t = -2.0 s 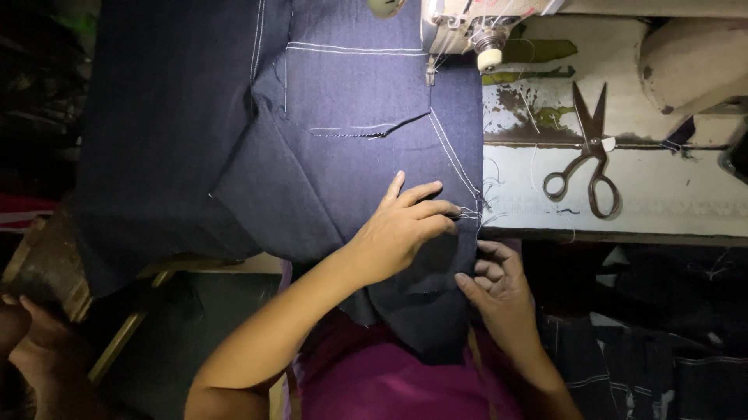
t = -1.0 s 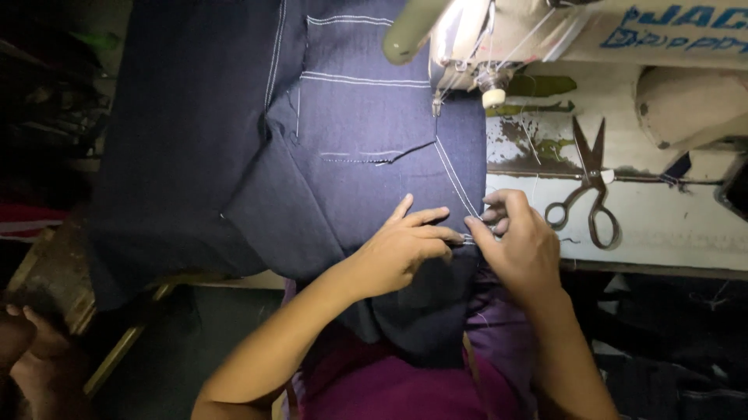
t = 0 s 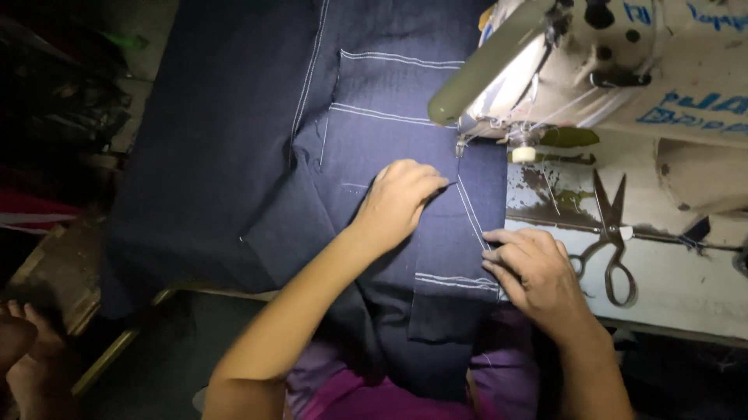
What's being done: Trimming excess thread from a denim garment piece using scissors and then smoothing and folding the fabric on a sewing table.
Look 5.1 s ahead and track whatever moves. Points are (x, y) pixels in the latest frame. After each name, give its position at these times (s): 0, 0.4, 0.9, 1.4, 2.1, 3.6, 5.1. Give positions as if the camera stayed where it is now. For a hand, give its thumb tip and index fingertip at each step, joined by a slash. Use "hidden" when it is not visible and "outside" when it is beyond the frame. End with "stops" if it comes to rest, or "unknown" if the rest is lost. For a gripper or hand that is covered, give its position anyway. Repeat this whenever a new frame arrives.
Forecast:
dark blue denim garment piece with white stitching: (316, 184) (315, 178) (316, 177) (316, 178) (315, 177) (282, 245) (283, 245)
left hand: (430, 190)/(448, 184) (435, 184)/(438, 181) (429, 189)/(427, 177) (425, 178)/(437, 179) (427, 181)/(448, 169) (433, 161)/(450, 150) (443, 209)/(445, 168)
right hand: (485, 265)/(488, 257) (473, 203)/(469, 199) (452, 180)/(453, 174) (488, 192)/(458, 178) (465, 192)/(457, 177) (431, 293)/(428, 272) (432, 296)/(432, 280)

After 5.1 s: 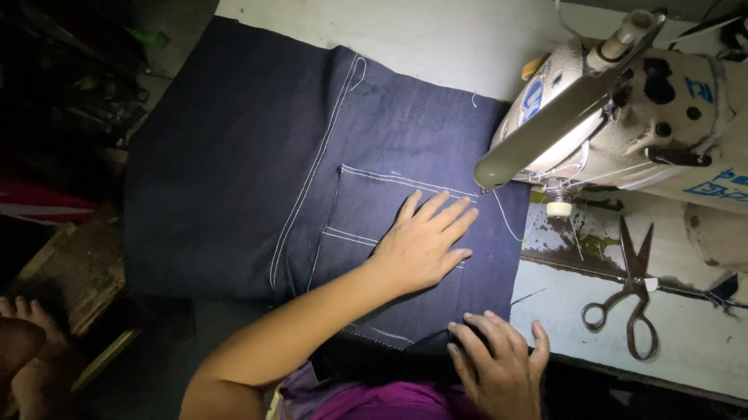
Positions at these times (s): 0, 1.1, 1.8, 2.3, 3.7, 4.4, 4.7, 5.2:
dark blue denim garment piece with white stitching: (304, 278) (316, 262) (309, 269) (315, 264) (315, 271) (325, 237) (329, 217) (333, 205)
left hand: (470, 253)/(475, 211) (477, 232)/(478, 194) (351, 223)/(346, 182) (374, 225)/(388, 211) (376, 218)/(377, 178) (387, 175)/(389, 139) (392, 151)/(397, 117) (391, 133)/(399, 105)
right hand: (453, 342)/(455, 326) (464, 319)/(466, 304) (461, 328)/(466, 306) (460, 331)/(466, 306) (465, 336)/(471, 310) (471, 287)/(476, 264) (473, 264)/(476, 241) (481, 240)/(483, 223)

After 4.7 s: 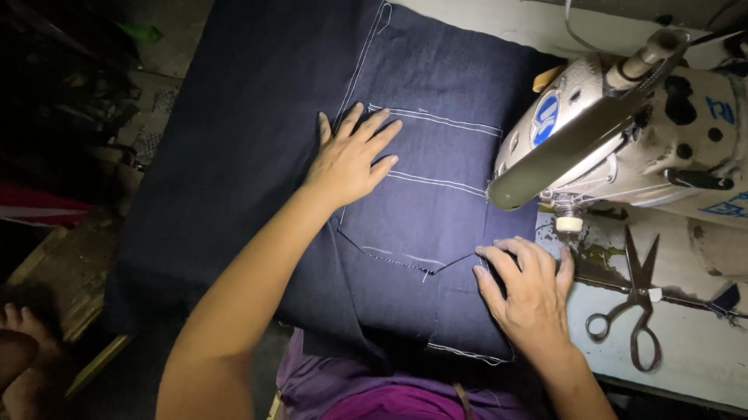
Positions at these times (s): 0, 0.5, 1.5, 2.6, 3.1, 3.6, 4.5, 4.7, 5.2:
dark blue denim garment piece with white stitching: (331, 228) (335, 214) (336, 201) (340, 192) (338, 196) (305, 188) (307, 167) stops
left hand: (395, 159)/(400, 124) (393, 140)/(401, 111) (469, 217)/(481, 208) (473, 194)/(483, 181) (473, 202)/(490, 181) (430, 183)/(451, 161) (452, 137)/(447, 116) (449, 136)/(446, 116) (463, 148)/(449, 109)
right hand: (478, 275)/(481, 252) (486, 251)/(488, 233) (553, 228)/(561, 238) unknown

